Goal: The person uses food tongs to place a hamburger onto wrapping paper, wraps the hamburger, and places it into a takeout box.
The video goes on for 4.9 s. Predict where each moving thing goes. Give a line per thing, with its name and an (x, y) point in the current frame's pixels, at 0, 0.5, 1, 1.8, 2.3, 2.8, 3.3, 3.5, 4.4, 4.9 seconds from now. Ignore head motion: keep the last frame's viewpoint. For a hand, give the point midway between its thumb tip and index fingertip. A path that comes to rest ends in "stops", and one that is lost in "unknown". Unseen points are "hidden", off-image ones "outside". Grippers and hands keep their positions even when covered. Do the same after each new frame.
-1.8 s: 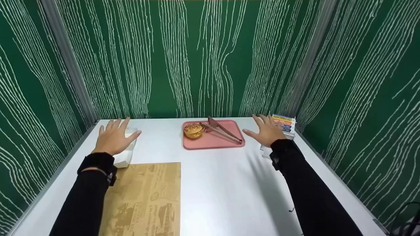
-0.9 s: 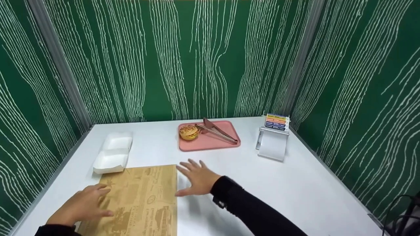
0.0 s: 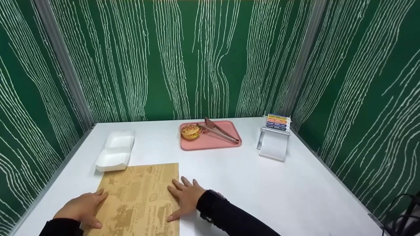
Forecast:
brown printed wrapping paper: (136, 200) (143, 199) (154, 195) (172, 190) (177, 187) (186, 182) (193, 178) (193, 178) stops
left hand: (113, 207) (120, 208) (133, 204) (153, 196) (159, 192) (168, 186) (176, 182) (177, 182) (179, 170) (188, 151)

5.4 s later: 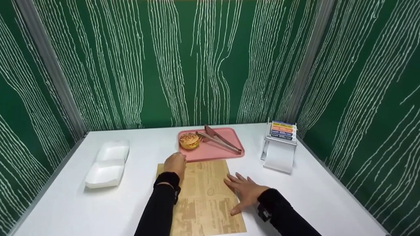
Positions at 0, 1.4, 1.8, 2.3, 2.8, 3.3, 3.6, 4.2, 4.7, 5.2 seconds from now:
pink tray: (210, 144) (201, 146) (198, 146) (196, 147) stops
metal food tongs: (218, 141) (209, 142) (205, 142) (204, 143) (204, 143) (203, 142) (203, 142) (201, 141) (207, 141) (203, 142)
sesame bun hamburger: (189, 141) (179, 142) (175, 143) stops
left hand: (194, 162) (180, 162) (176, 163) (175, 167) (176, 167) (175, 165) (174, 166) (174, 163) stops
right hand: (236, 194) (238, 194) (239, 195) (239, 192) (234, 156) (226, 149) (225, 147) stops

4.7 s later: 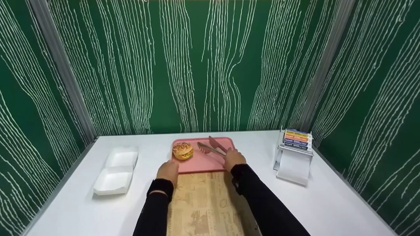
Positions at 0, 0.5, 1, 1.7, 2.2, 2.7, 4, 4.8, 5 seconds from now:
metal food tongs: (217, 149) (214, 150) (204, 155) (198, 156) (197, 156) (197, 156) (227, 163) (226, 185) (225, 190)
sesame bun hamburger: (182, 151) (182, 151) (182, 151) (180, 150) (180, 150) (180, 150) (206, 157) (199, 183) (197, 188)
left hand: (184, 171) (184, 170) (185, 170) (185, 170) (185, 172) (184, 171) (187, 176) (180, 206) (179, 205)
right hand: (235, 156) (233, 155) (223, 161) (215, 164) (212, 165) (212, 163) (247, 173) (252, 194) (252, 199)

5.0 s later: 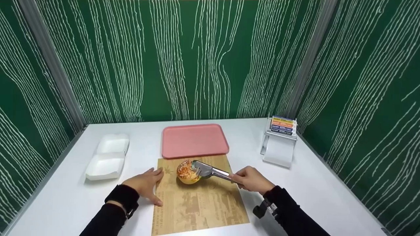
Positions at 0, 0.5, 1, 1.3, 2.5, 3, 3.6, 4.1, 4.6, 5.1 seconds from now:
metal food tongs: (215, 172) (215, 180) (214, 184) (214, 184) (214, 180) (224, 144) (219, 147) (214, 143) (210, 140) (206, 137)
sesame bun hamburger: (188, 172) (189, 181) (187, 185) stops
right hand: (240, 180) (243, 187) (244, 191) (244, 191) (239, 185) (243, 153) (236, 152) (237, 151) (235, 151) (231, 149)

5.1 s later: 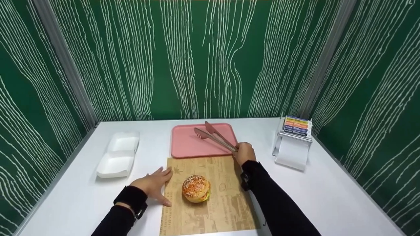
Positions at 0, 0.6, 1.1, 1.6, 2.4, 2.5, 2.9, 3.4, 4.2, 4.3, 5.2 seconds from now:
brown printed wrapping paper: (206, 191) (206, 191) (206, 191) (206, 191) (206, 191) (206, 191) (206, 191) (205, 194) (202, 189) (201, 188) (204, 180)
right hand: (242, 150) (242, 147) (230, 171) (236, 185) (238, 188) (238, 189) (239, 189) (238, 190) (234, 189) (234, 188) unknown

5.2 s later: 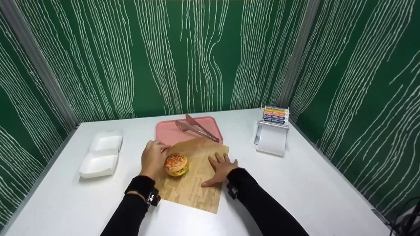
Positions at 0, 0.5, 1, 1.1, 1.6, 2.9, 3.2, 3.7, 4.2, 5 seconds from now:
sesame bun hamburger: (177, 165) (177, 165) (177, 165) (177, 165) (177, 165) (175, 173) (174, 174) (168, 175) (166, 173) (164, 175)
left hand: (178, 147) (183, 155) (185, 159) (185, 159) (188, 162) stops

